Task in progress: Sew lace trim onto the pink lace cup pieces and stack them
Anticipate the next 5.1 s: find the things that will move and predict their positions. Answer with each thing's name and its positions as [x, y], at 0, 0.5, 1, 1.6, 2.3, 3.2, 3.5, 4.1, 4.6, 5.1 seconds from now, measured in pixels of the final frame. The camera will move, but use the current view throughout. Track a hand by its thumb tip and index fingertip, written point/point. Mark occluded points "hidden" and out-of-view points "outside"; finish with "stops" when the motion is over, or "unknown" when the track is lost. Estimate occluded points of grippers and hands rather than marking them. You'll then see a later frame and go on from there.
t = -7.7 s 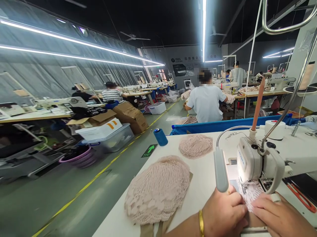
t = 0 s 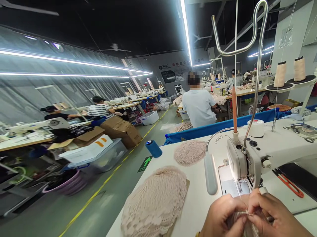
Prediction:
pink lace cup piece: [246, 223] [248, 225] [251, 232] [252, 218] [250, 211] [245, 202] [247, 199] [244, 192] [244, 193] [246, 199]
left hand: [245, 218]/[246, 216] [243, 216]/[246, 219] [257, 232]/outside [243, 205]/[245, 209] [241, 200]/[241, 200] [244, 218]/[237, 216] [238, 209]/[242, 209] [238, 203]/[239, 213] [238, 205]/[238, 215] [248, 215]/[242, 221]
right hand: [248, 214]/[252, 220] [248, 212]/[250, 217] [251, 213]/[256, 223] [252, 202]/[245, 203] [251, 199]/[243, 192] [256, 226]/[251, 221] [257, 202]/[247, 202] [252, 193]/[246, 195] [250, 194]/[245, 197] [253, 205]/[252, 211]

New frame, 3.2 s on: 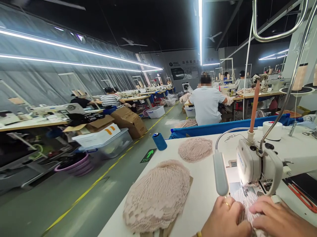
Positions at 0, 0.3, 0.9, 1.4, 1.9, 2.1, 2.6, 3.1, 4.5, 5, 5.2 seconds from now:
pink lace cup piece: [249, 207] [254, 204] [250, 197] [250, 198] [252, 205] [252, 207] [251, 203] [249, 198] [248, 196] [246, 192] [245, 189]
left hand: [247, 225]/[239, 222] [243, 214]/[247, 214] [243, 208]/[244, 219] [243, 210]/[242, 220] [253, 222]/[246, 228] outside [252, 226]/[251, 228] [242, 210]/[250, 209] [250, 216]/[245, 217] [250, 217]/[247, 219] [248, 213]/[246, 214]
right hand: [260, 235]/[255, 229] [264, 210]/[253, 208] [259, 200]/[252, 200] [258, 200]/[251, 202] [261, 213]/[258, 219] [260, 230]/outside [261, 219]/[262, 223] [262, 207]/[251, 205] [260, 215]/[254, 212] [263, 214]/[255, 214] [263, 211]/[253, 209]

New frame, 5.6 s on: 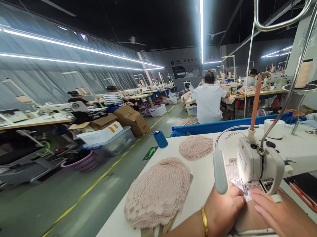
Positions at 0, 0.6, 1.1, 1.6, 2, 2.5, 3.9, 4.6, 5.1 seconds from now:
pink lace cup piece: [244, 184] [245, 192] [254, 211] [254, 208] [252, 210] [252, 203] [241, 182] [233, 208] [235, 211]
left hand: [246, 201]/[245, 205] [251, 216]/[235, 206] [241, 209]/[240, 212] [250, 221]/[244, 216] [248, 214]/[245, 205] [250, 224]/[246, 218] [241, 196]/[243, 199] [230, 191]/[229, 195] [233, 215]/[232, 210]
right hand: [261, 202]/[250, 196] [265, 195]/[257, 197] [272, 205]/[258, 207] [272, 216]/[256, 218] [272, 209]/[251, 205] [272, 216]/[258, 217] [269, 203]/[250, 199] [252, 219]/[239, 212] [243, 234]/[240, 228]

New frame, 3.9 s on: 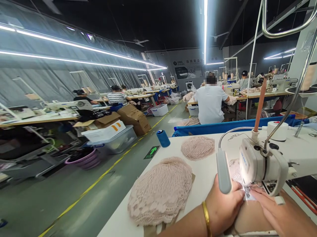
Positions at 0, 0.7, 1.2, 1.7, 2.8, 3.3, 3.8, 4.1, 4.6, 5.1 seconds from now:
pink lace cup piece: [243, 183] [236, 207] [237, 211] [225, 221] outside outside [189, 155] [194, 150] [198, 153] [198, 148]
pink lace cup piece: [161, 190] [161, 190] [161, 190] [161, 190] [161, 190] [161, 190] [161, 190] [161, 190] [161, 190] [157, 198]
left hand: [243, 197]/[244, 200] [232, 192]/[231, 195] [234, 215]/[233, 211] [225, 197]/[224, 194] [201, 227]/[197, 218] outside/[165, 234] unknown
right hand: [271, 205]/[251, 200] [254, 221]/[241, 213] [244, 235]/[241, 229] [255, 221]/[249, 228] unknown

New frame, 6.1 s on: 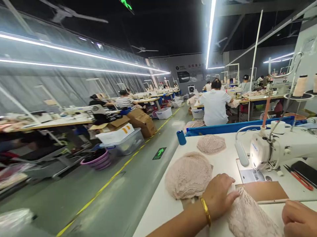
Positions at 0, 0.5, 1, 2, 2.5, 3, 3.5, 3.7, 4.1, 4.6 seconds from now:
pink lace cup piece: [249, 216] [266, 195] [265, 188] [264, 184] [266, 195] [268, 186] [266, 184] stops

